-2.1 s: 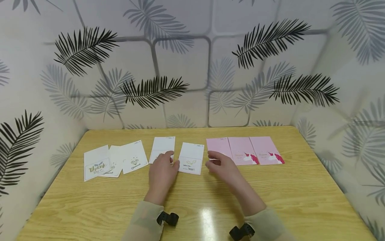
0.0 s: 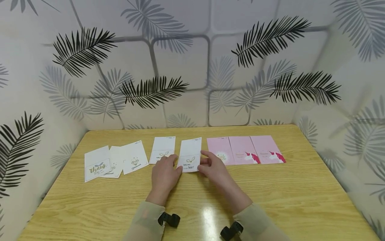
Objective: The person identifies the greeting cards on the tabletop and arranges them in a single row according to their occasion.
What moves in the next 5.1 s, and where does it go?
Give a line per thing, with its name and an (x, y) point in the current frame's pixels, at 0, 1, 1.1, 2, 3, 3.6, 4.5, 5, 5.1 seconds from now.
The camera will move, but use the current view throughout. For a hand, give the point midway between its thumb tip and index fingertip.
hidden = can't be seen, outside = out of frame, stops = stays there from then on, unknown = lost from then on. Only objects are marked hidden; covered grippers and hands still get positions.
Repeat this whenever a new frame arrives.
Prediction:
white greeting card with gold heart design: (189, 155) (196, 148) (197, 147) (197, 149) (196, 152) stops
left hand: (181, 159) (186, 151) (188, 150) (189, 152) stops
right hand: (200, 156) (208, 151) (209, 151) (210, 153) (208, 157) stops

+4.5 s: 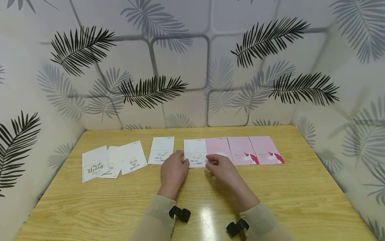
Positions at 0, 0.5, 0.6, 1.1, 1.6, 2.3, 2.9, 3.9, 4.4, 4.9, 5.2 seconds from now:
left hand: (187, 154) (187, 155) (187, 155) (187, 155) (187, 154) (176, 148) (152, 151) (154, 154) stops
right hand: (206, 158) (206, 158) (206, 158) (206, 158) (206, 158) (204, 153) (181, 153) (170, 152) stops

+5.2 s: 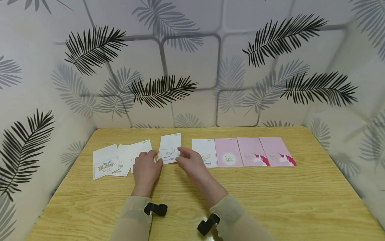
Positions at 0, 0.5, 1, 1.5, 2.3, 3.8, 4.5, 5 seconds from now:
white greeting card with gold heart design: (170, 149) (169, 147) (170, 146) (173, 142) (181, 148) (180, 153) stops
left hand: (162, 154) (163, 154) (162, 153) (165, 148) (173, 151) (174, 156) stops
right hand: (180, 150) (180, 151) (178, 153) (184, 151) (192, 153) (188, 158) stops

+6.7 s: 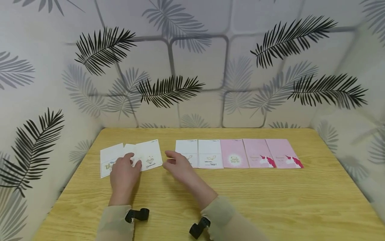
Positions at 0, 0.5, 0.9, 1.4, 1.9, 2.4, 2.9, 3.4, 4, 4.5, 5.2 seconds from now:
cream greeting card with gold diamond design: (149, 155) (149, 155) (149, 155) (151, 155) (151, 154) (152, 155) (153, 152) (156, 149) (161, 150) (161, 152) (163, 154)
left hand: (141, 156) (142, 159) (143, 160) (142, 160) (143, 160) (143, 160) (143, 157) (149, 153) (153, 152) (154, 153) (156, 155)
right hand: (168, 155) (163, 156) (162, 159) (162, 159) (161, 160) (160, 161) (161, 160) (168, 157) (172, 156) stops

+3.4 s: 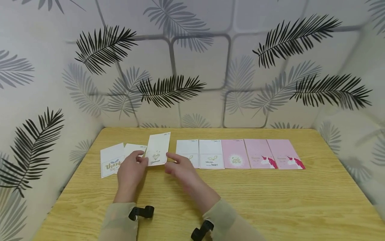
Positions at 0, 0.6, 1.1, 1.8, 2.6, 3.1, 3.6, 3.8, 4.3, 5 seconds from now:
cream greeting card with gold diamond design: (157, 149) (161, 150) (162, 152) stops
left hand: (150, 153) (154, 152) (154, 153) (156, 155) (156, 156) (157, 155) (157, 156) (157, 156) (156, 155) (135, 152)
right hand: (168, 157) (173, 156) (173, 157) (172, 159) (171, 160) (170, 161) (169, 162) (169, 161) (169, 161) (157, 161)

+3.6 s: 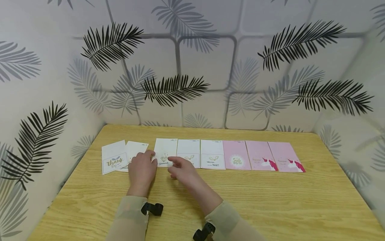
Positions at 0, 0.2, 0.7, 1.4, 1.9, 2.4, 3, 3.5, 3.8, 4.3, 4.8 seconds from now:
left hand: (158, 155) (159, 154) (158, 154) (137, 150) (136, 154) (133, 156) (132, 157) (132, 157) (132, 157) (131, 156) (135, 151)
right hand: (171, 160) (171, 160) (171, 159) (159, 159) (148, 163) (143, 164) (141, 164) (139, 164) (139, 164) (139, 165) (148, 159)

